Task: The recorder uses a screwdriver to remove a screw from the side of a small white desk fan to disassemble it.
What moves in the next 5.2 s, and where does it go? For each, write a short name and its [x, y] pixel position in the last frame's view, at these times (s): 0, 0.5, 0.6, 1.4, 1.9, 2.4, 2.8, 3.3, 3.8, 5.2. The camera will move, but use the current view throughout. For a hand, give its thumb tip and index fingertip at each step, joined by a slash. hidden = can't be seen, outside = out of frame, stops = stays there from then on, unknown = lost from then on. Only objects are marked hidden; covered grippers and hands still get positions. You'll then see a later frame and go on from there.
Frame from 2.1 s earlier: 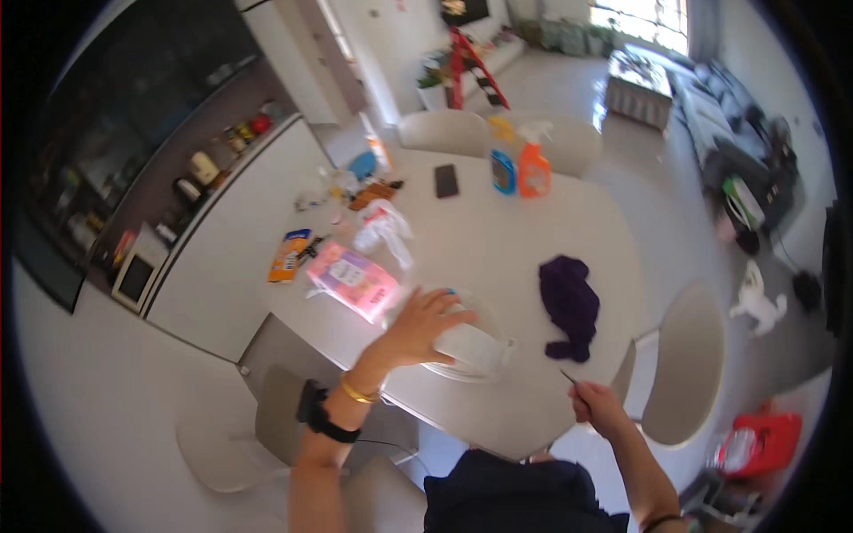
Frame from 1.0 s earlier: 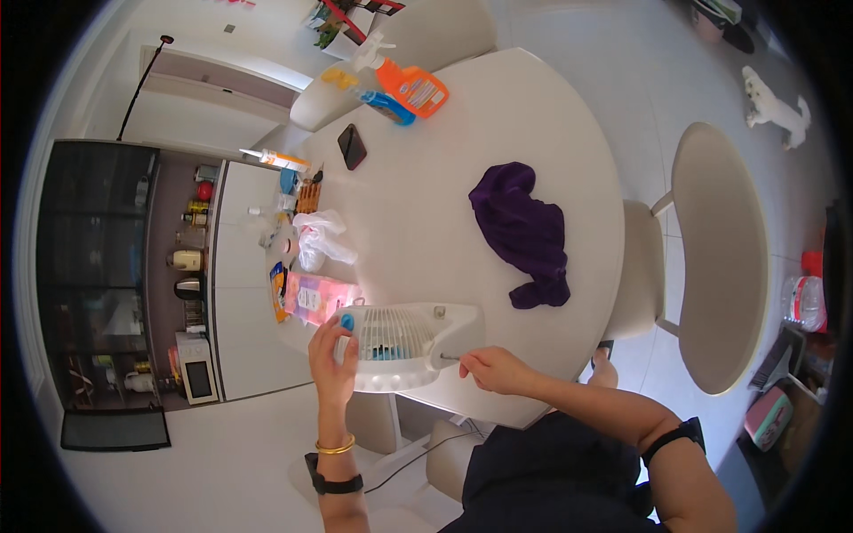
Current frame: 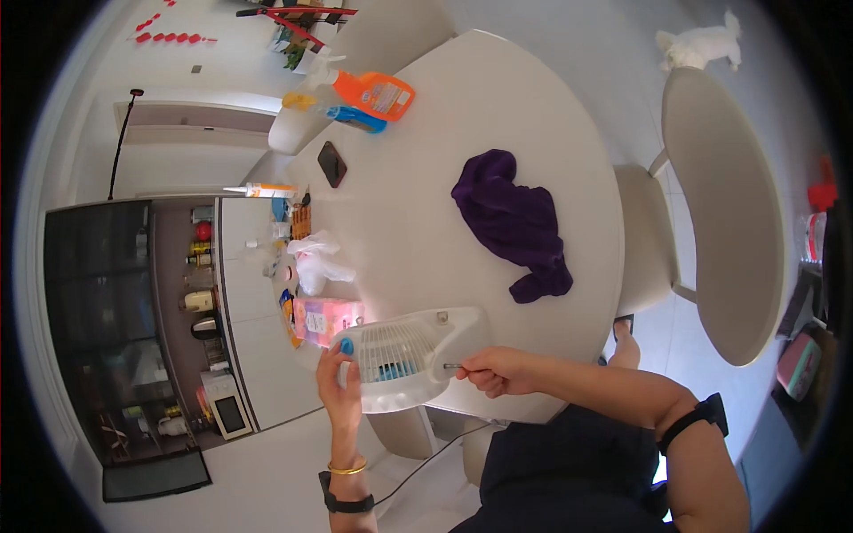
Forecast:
small metal screwdriver: [458, 366] [464, 362] [465, 365] [469, 358] [471, 352] [473, 362] [465, 363] [466, 350] [480, 352] [461, 364]
left hand: [355, 365]/[349, 361] [364, 363]/[353, 357] [365, 364]/[354, 357] [369, 359]/[355, 353] [369, 355]/[355, 351] [369, 354]/[355, 349] [369, 354]/[356, 349] [372, 354]/[357, 347] [373, 353]/[357, 345] [355, 365]/[347, 360]
right hand: [461, 366]/[461, 378] [461, 365]/[474, 379] [466, 362]/[472, 377] [465, 363]/[477, 369] [483, 359]/[480, 354] [464, 360]/[468, 375] [458, 360]/[465, 376] [478, 360]/[478, 352] [477, 340]/[475, 353] [459, 357]/[469, 369]

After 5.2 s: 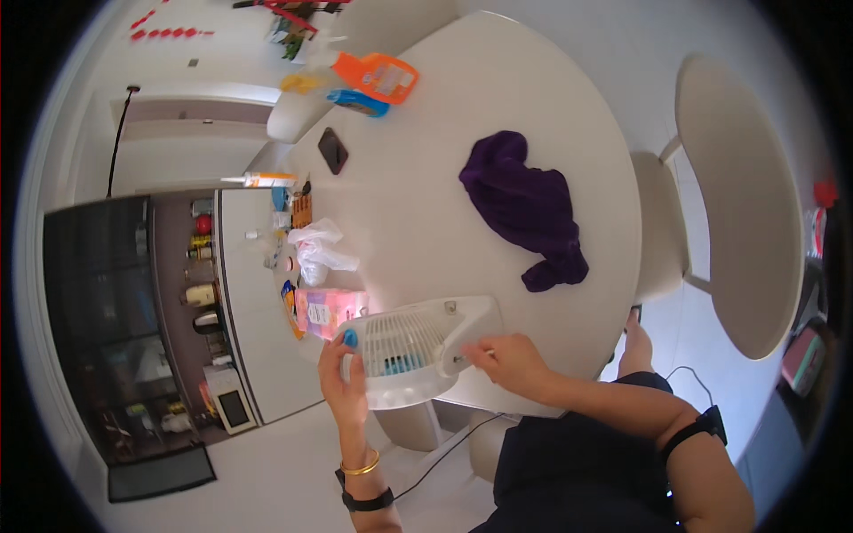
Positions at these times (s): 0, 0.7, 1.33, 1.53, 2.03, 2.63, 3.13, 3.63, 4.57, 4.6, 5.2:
small metal screwdriver: [469, 354] [461, 371] [455, 369] [452, 371] hidden hidden hidden [468, 370] [468, 366] [470, 367] hidden
left hand: [357, 358]/[349, 353] [323, 369]/[327, 365] [326, 365]/[332, 362] [322, 366]/[325, 350] [330, 362]/[335, 355] [335, 372]/[311, 367] [445, 374]/[463, 368] [443, 367]/[466, 372] [314, 366]/[322, 345] [316, 364]/[325, 346] [322, 361]/[329, 346]
right hand: [467, 347]/[477, 359] [467, 364]/[475, 386] [458, 367]/[470, 382] [453, 375]/[468, 386] [458, 349]/[468, 363] [455, 370]/[448, 359] [452, 396]/[445, 361] [477, 360]/[481, 383] [472, 359]/[466, 388] [471, 358]/[466, 387] [476, 394]/[468, 381]

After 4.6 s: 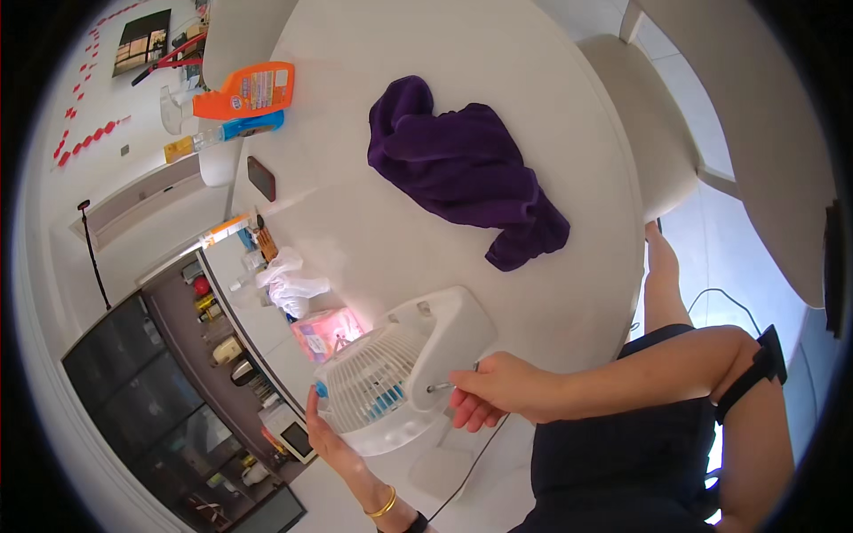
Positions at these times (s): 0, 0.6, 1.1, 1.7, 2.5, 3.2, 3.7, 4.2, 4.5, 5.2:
small white desk fan: [395, 373] [395, 373] [393, 373] [391, 372] [394, 365] [398, 363] [404, 353] [402, 361] [398, 372] [398, 372]
small metal screwdriver: [450, 384] hidden hidden hidden hidden [463, 350] [456, 351] [473, 347] [502, 410] [518, 390]
left hand: [306, 418]/[313, 391] [310, 412]/[315, 390] [310, 410]/[314, 389] [310, 409]/[313, 387] [318, 401]/[319, 383] [338, 385]/[327, 376] [345, 378]/[332, 367] [336, 385]/[320, 377] [497, 409]/[506, 398] [431, 445]/[432, 436]
right hand: [448, 375]/[454, 406] [468, 410]/[454, 399] [451, 407]/[433, 387] [450, 398]/[457, 393] [451, 397]/[448, 387] [466, 357]/[479, 360] [460, 356]/[458, 346] [471, 347]/[478, 348] [510, 423]/[491, 404] [504, 404]/[526, 420]

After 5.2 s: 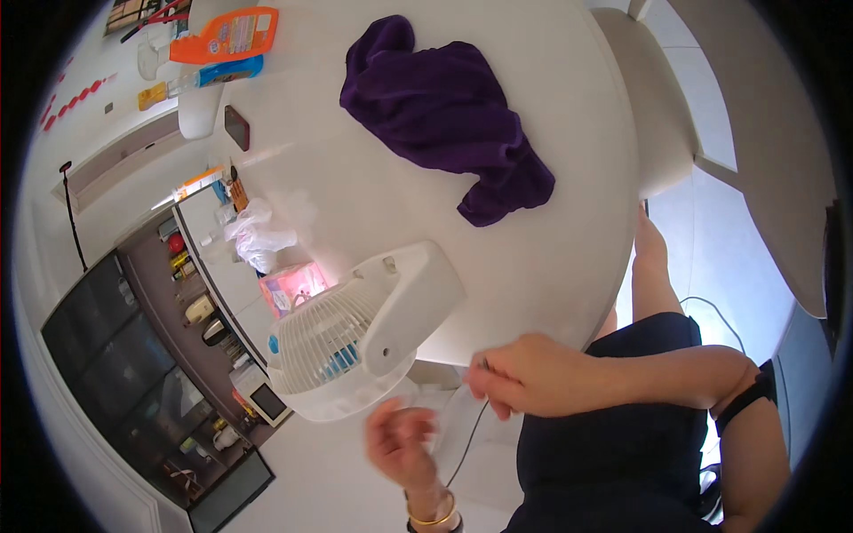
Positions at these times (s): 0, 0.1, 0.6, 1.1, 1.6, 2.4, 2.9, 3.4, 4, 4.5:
small metal screwdriver: [482, 365] [430, 353] [412, 350] [410, 354] [404, 353] [397, 353] [394, 354] [400, 351] stops
left hand: [384, 419]/[386, 408] [304, 433]/[299, 415] [252, 373]/[263, 347] [260, 372]/[265, 349] [261, 369]/[279, 362] [263, 368]/[281, 364] [263, 368]/[280, 363] [263, 367]/[280, 361] [263, 365]/[283, 360] [265, 363]/[281, 354]
right hand: [465, 379]/[490, 399] [446, 356]/[476, 379] [420, 349]/[454, 365] [421, 361]/[450, 364] [409, 364]/[427, 383] [404, 360]/[418, 355] [423, 361]/[419, 355] [416, 361]/[427, 360] [422, 363]/[417, 358] [427, 351]/[428, 352]

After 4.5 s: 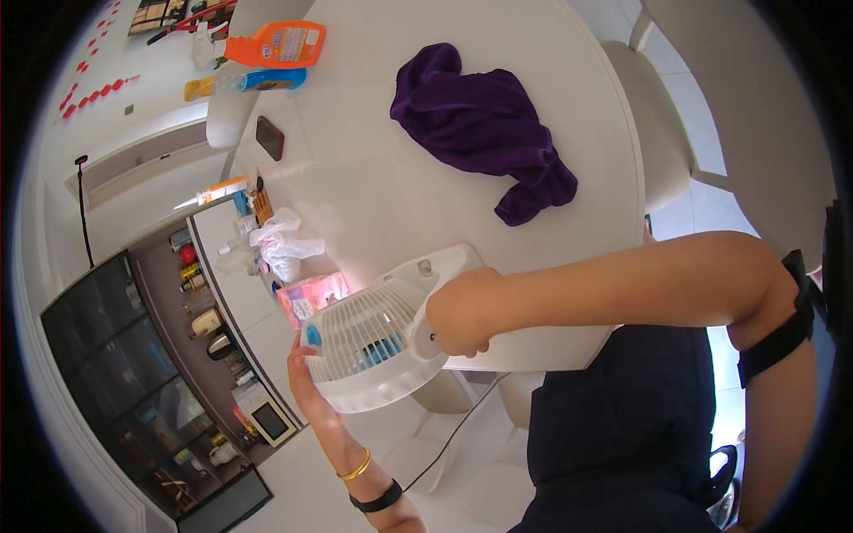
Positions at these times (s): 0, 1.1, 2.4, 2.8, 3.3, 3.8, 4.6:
small metal screwdriver: [437, 336] hidden [446, 327] [439, 331] [441, 327] [447, 331] [489, 332]
left hand: [293, 357]/[310, 350] [292, 356]/[308, 342] [298, 351]/[316, 345] [297, 351]/[313, 342] [300, 350]/[316, 343] [296, 394]/[306, 380] [447, 370]/[481, 357]
right hand: [466, 339]/[465, 342] [462, 351]/[447, 331] [444, 329]/[448, 329] [456, 329]/[435, 315] [449, 326]/[453, 318] [455, 326]/[458, 315] [489, 334]/[518, 361]

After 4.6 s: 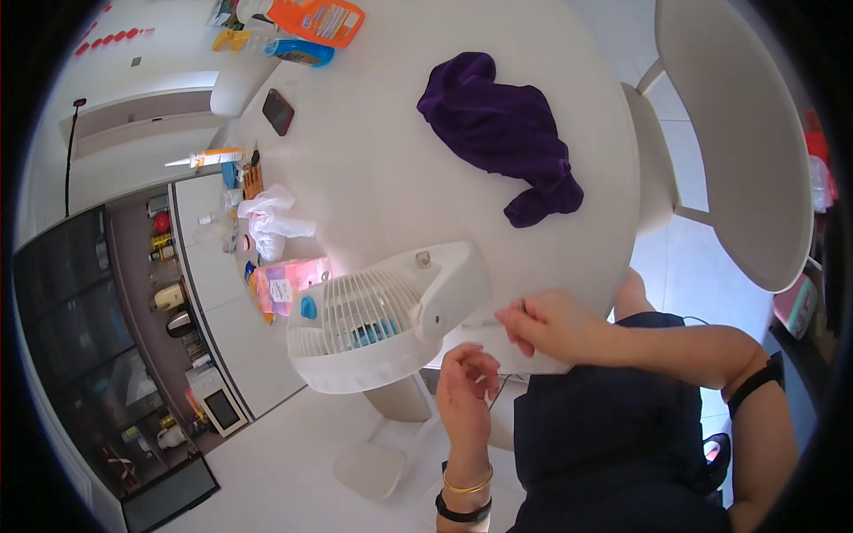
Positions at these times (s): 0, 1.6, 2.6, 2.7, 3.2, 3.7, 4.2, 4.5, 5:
small white desk fan: [381, 317] [381, 317] [381, 317] [381, 317] [376, 317] [374, 328] [455, 313] [458, 306] [382, 325]
small metal screwdriver: [490, 321] [458, 318] [487, 317] [480, 307] [506, 270] [511, 281] [635, 281] [599, 285] [526, 292]
left hand: [444, 358]/[476, 349] [415, 338]/[455, 313] [438, 344]/[475, 321] [445, 349]/[475, 327] [297, 377]/[303, 350] [279, 353]/[306, 324] [436, 369]/[371, 323] [420, 359]/[393, 324] [286, 339]/[300, 320]
right hand: [493, 322]/[514, 352] [464, 317]/[485, 324] [486, 318]/[486, 309] [495, 304]/[487, 300] [470, 279]/[458, 287] [476, 276]/[460, 271] [563, 246]/[538, 247] [570, 250]/[544, 246] [498, 287]/[478, 288]

